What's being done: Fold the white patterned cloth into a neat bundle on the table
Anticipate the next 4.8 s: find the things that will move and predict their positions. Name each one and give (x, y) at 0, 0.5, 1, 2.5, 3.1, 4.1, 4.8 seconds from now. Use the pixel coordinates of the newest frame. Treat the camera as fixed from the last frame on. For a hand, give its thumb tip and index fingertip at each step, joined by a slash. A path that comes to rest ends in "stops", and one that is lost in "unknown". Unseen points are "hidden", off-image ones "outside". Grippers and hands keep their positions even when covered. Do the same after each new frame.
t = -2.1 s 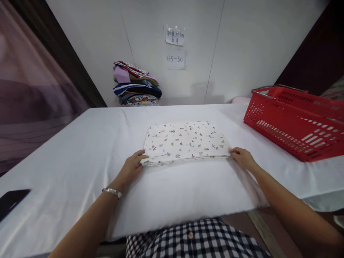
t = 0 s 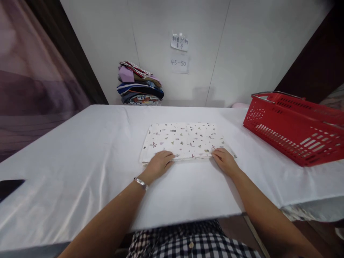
left hand: (173, 161)/(177, 158) (156, 149)/(156, 145) (159, 153)/(158, 146) (145, 147)/(148, 146) (145, 148)/(148, 146) (148, 149)/(150, 149) (146, 151)/(148, 149)
right hand: (214, 155)/(211, 156) (205, 146)/(201, 145) (184, 139)/(185, 133) (153, 133)/(154, 138) (151, 139)/(151, 141) (145, 137)/(150, 140) (148, 139)/(150, 142)

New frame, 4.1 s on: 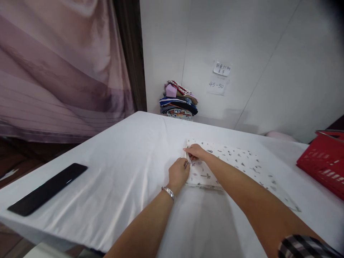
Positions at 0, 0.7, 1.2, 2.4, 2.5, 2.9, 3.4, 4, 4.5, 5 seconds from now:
white patterned cloth: (232, 165) (231, 165) (233, 163) (220, 167) (220, 167) (219, 169) (217, 173) (220, 166) (221, 166) (218, 166)
right hand: (183, 150)/(188, 155) (185, 153)/(186, 156) (189, 145)/(189, 142) (191, 141)/(189, 142) (191, 141)/(189, 142) (187, 141)/(185, 142) (190, 143)/(187, 140) (228, 162)/(226, 155) (251, 171)/(250, 164) (258, 179)/(257, 171)

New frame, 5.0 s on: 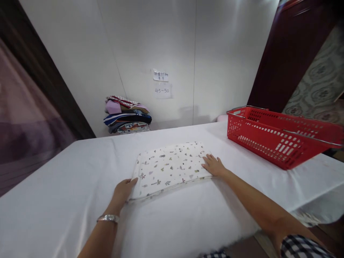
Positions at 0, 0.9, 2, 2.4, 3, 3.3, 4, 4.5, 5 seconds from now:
white patterned cloth: (173, 168) (194, 156) (197, 158) (198, 159) (184, 159) (183, 157) (178, 159) stops
right hand: (202, 165)/(202, 158) (208, 155)/(202, 159) (214, 159)/(212, 154) (214, 162)/(216, 159) (209, 156)/(209, 149) (212, 155)/(210, 145) (207, 155)/(204, 152) (201, 162)/(200, 153) (202, 163)/(201, 153)

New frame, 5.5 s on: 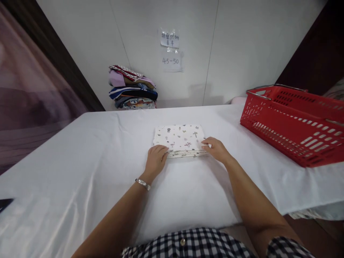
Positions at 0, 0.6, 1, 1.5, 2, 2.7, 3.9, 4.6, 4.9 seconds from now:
left hand: (167, 153)/(169, 150) (171, 152)/(173, 152) (169, 151)/(171, 154) (172, 153)/(173, 152) (172, 153)/(173, 152) (173, 154)/(174, 152) (190, 153)/(190, 147) (185, 151)/(188, 150) (165, 153)/(170, 151)
right hand: (204, 147)/(201, 144) (200, 148)/(198, 150) (200, 149)/(199, 152) (200, 153)/(196, 153) (203, 152)/(197, 153) stops

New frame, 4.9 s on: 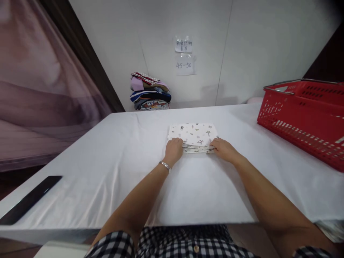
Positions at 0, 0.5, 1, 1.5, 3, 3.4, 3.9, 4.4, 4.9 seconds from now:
left hand: (179, 147)/(183, 146) (170, 151)/(174, 148) (167, 154)/(166, 149) (169, 154)/(167, 152) (166, 150)/(170, 150) (171, 155)/(169, 151) (167, 151)/(169, 151) (167, 151)/(167, 149) (169, 147)/(169, 149)
right hand: (217, 148)/(211, 149) (218, 149)/(213, 148) (205, 148)/(199, 145) (171, 149)/(171, 149) (171, 149)/(172, 151) (173, 147)/(174, 149) (173, 148)/(174, 150) (170, 152)/(172, 151) (172, 153)/(171, 150)

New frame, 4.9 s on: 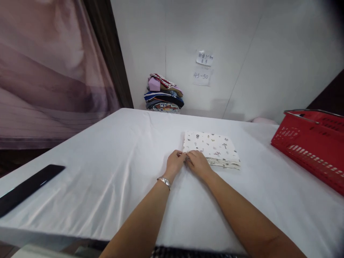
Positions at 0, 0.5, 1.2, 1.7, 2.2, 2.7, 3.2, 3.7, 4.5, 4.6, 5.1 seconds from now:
left hand: (185, 152)/(183, 155) (184, 152)/(181, 154) (185, 153)/(181, 153) (184, 153)/(180, 149) (187, 153)/(181, 149) (184, 162)/(179, 153) (200, 157)/(193, 148) (199, 146)/(193, 138) stops
right hand: (188, 160)/(186, 157) (248, 165)/(243, 165) (235, 159)/(241, 164) (233, 162)/(239, 166) (234, 160)/(236, 159) (240, 171)/(241, 160) (219, 161)/(218, 153) (217, 147)/(218, 141) (218, 148)/(219, 142) (218, 149)/(219, 143) (216, 154)/(215, 148)

